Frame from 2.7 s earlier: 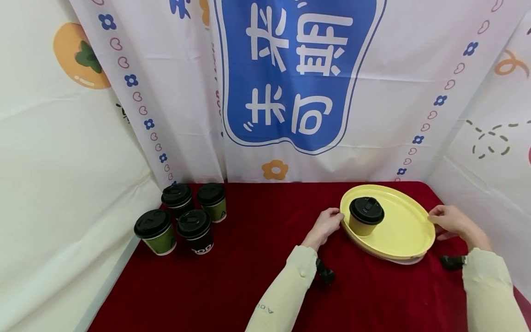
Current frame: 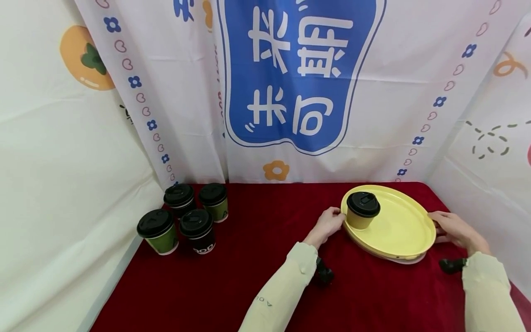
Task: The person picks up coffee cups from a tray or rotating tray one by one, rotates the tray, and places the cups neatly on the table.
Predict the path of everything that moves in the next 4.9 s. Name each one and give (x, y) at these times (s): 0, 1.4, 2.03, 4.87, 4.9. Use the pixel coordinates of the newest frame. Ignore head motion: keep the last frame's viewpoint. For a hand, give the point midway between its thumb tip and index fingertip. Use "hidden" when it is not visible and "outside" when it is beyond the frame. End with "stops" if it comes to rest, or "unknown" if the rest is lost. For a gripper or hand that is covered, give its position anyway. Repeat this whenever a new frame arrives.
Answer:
brown paper coffee cup with black lid: (362, 210) (363, 211) (364, 210) (240, 217) (240, 217)
left hand: (336, 211) (361, 191) (367, 199) (239, 202) (239, 202)

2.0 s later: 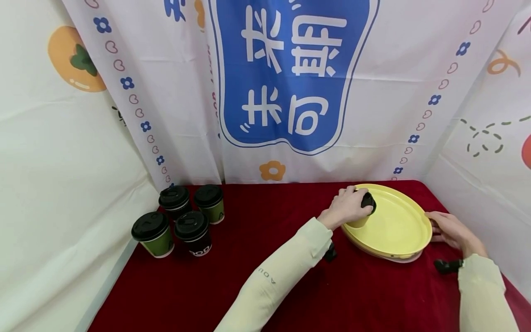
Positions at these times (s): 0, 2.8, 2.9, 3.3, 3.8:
brown paper coffee cup with black lid: (360, 209) (236, 219) (236, 219) (236, 223) (235, 223)
left hand: (363, 199) (235, 203) stops

